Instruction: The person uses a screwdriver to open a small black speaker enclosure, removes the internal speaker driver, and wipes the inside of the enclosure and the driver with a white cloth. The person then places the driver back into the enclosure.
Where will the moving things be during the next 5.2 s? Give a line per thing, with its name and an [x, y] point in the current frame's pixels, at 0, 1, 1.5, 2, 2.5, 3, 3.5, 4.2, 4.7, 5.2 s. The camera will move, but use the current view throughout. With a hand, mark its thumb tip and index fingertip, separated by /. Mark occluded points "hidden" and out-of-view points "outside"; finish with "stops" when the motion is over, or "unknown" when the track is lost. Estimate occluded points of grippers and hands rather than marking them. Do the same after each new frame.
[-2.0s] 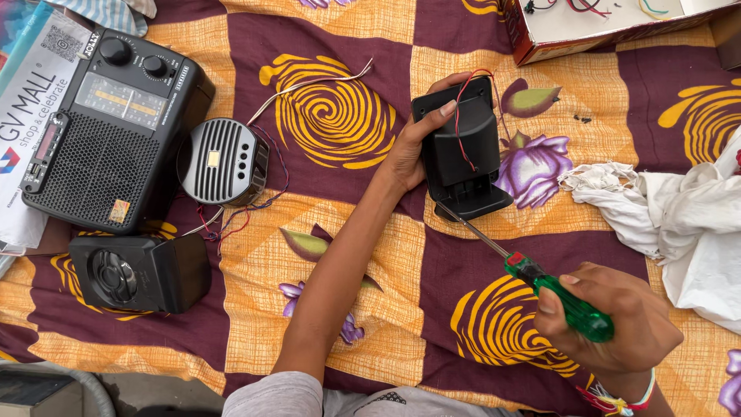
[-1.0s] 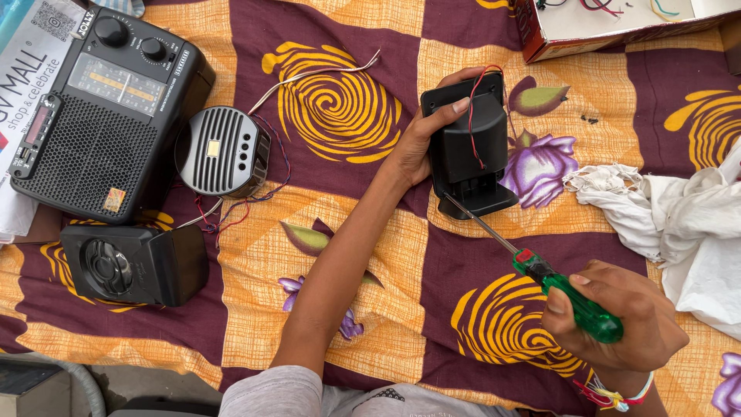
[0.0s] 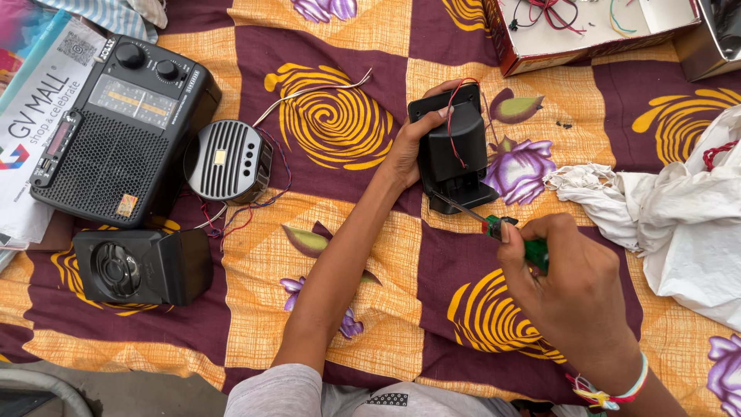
green-handled screwdriver: [500, 228] [506, 212] [505, 218] [501, 214] [511, 217] [515, 211] [517, 211] [512, 215] [516, 213] [508, 215]
right hand: [501, 236]/[528, 234] [522, 235]/[534, 215] [510, 238]/[535, 223] [523, 242]/[536, 222] [523, 227]/[559, 211] [544, 218]/[570, 209] [542, 203]/[568, 190] [516, 233]/[564, 221] [550, 217]/[574, 220] [525, 209]/[553, 204]

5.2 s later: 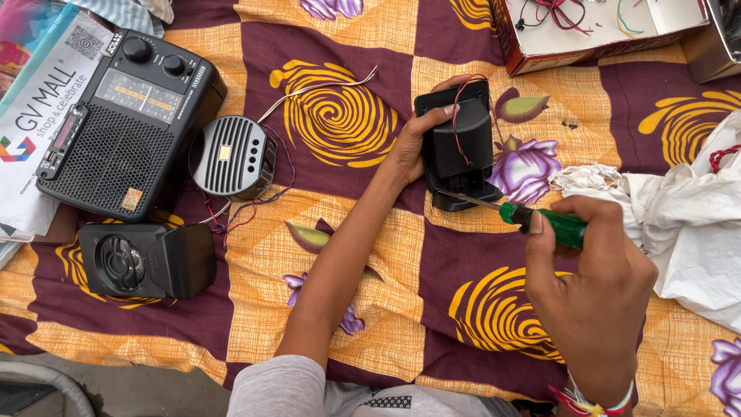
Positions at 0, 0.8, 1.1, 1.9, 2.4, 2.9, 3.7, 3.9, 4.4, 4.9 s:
green-handled screwdriver: [515, 213] [514, 212] [515, 210] [510, 239] [490, 264] [475, 266] [482, 258] [486, 257] [518, 260] [502, 254]
right hand: [533, 208]/[561, 203] [534, 231]/[569, 211] [544, 235]/[551, 218] [539, 258]/[562, 242] [493, 298]/[517, 287] [478, 302]/[495, 291] [490, 298]/[502, 279] [479, 279]/[510, 266] [524, 278]/[555, 277] [502, 268]/[530, 265]

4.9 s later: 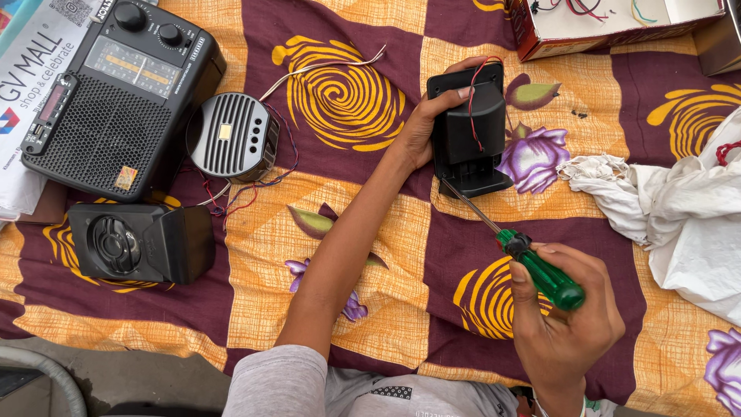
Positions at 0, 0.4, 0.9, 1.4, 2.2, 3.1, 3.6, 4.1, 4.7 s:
green-handled screwdriver: [514, 244] [513, 243] [516, 244] [502, 250] [517, 233] [517, 232] [521, 230] [604, 297] [512, 208]
right hand: [514, 259]/[544, 256] [514, 259]/[543, 258] [515, 259]/[545, 258] [500, 273]/[529, 261] [521, 247]/[551, 242] [537, 244]/[567, 235] [542, 244]/[564, 246] [660, 290]/[657, 311] [500, 240]/[513, 241]

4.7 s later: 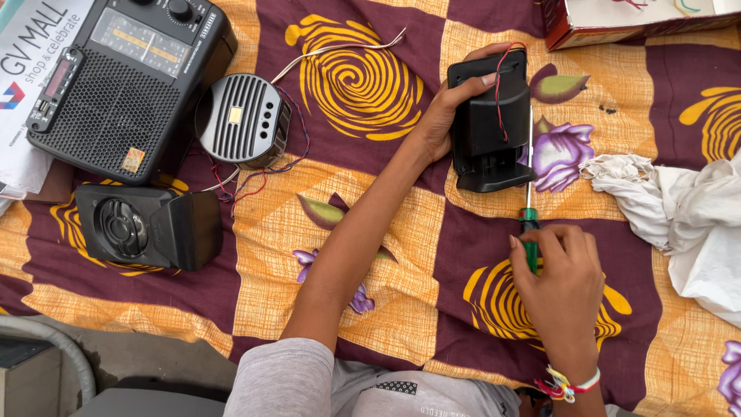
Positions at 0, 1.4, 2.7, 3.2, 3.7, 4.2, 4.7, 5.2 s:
black speaker enclosure back shell: [493, 118] [491, 123] [578, 145] [572, 139] [545, 139] [546, 138] [545, 139] [541, 145]
black speaker front panel with driver: hidden hidden [486, 123] [449, 129] [420, 144] [429, 142] [420, 133] [420, 133]
white cloth: [637, 192] [637, 192] [637, 192] [637, 192] [637, 192] [721, 187] outside outside
left hand: [491, 83]/[507, 50] [475, 68]/[510, 56] [448, 46]/[513, 77] [437, 47]/[458, 63] [422, 70]/[402, 94] [445, 77]/[425, 84] [508, 128]/[502, 93] [513, 128]/[499, 119]
right hand: [514, 241]/[528, 243] [622, 125]/[627, 128] [566, 137]/[585, 104] [619, 134]/[582, 126] [583, 140]/[568, 134] [656, 229]/[684, 211] [723, 218]/[736, 236] [590, 200]/[608, 180]

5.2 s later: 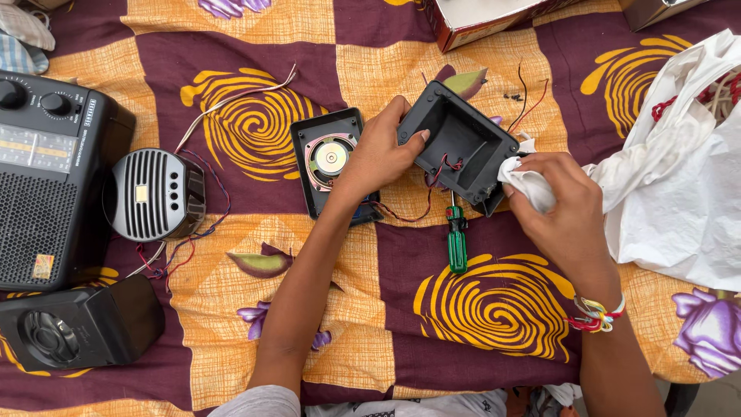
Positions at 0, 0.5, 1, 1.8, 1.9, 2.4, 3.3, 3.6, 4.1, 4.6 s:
black speaker enclosure back shell: [459, 144] [459, 145] [463, 145] [464, 147] [463, 153] [460, 159] [451, 155] stops
white cloth: [596, 177] [590, 182] [579, 176] [693, 179] [684, 171] [654, 169] [538, 212] [533, 203] [550, 194] [542, 198]
left hand: [427, 133]/[412, 126] [423, 132]/[409, 123] [424, 132]/[415, 124] [434, 132]/[430, 120] [439, 129]/[437, 119] [437, 134]/[438, 124] [494, 230]/[492, 212] [281, 67]/outside [432, 120]/[400, 106] [428, 110]/[438, 95]
right hand: [513, 191]/[524, 168] [499, 208]/[498, 186] [580, 160]/[584, 137] outside outside [650, 167]/[683, 159] [495, 234]/[502, 240] [518, 218]/[508, 223] [555, 185]/[572, 164] [523, 202]/[522, 171]

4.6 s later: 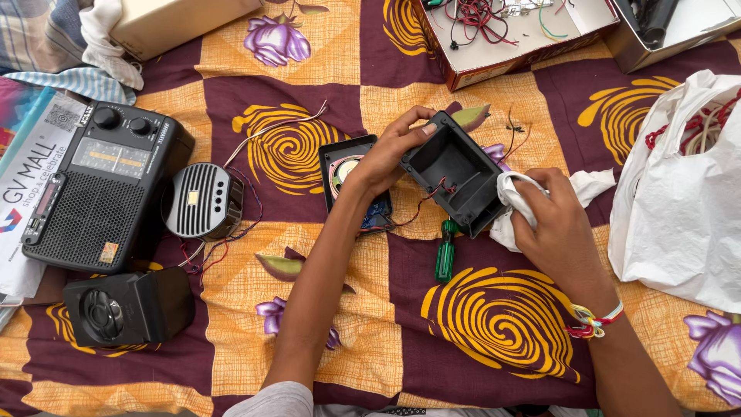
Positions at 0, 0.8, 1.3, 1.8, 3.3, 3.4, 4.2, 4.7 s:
white cloth: [527, 199] [562, 194] [538, 204] [524, 211] [511, 221] [509, 218] [514, 224] [525, 172]
left hand: [432, 132]/[442, 121] [453, 177]/[468, 127] [417, 143]/[460, 148] [408, 129]/[459, 140] [420, 134]/[463, 141] [425, 134]/[467, 147] [426, 139]/[466, 152] [422, 133]/[465, 148]
right hand: [518, 209]/[515, 180] [489, 213]/[474, 188] [461, 227]/[438, 206] [461, 244]/[446, 224] [449, 261]/[441, 239] [453, 261]/[439, 234] [444, 263]/[431, 234] [537, 166]/[535, 126]

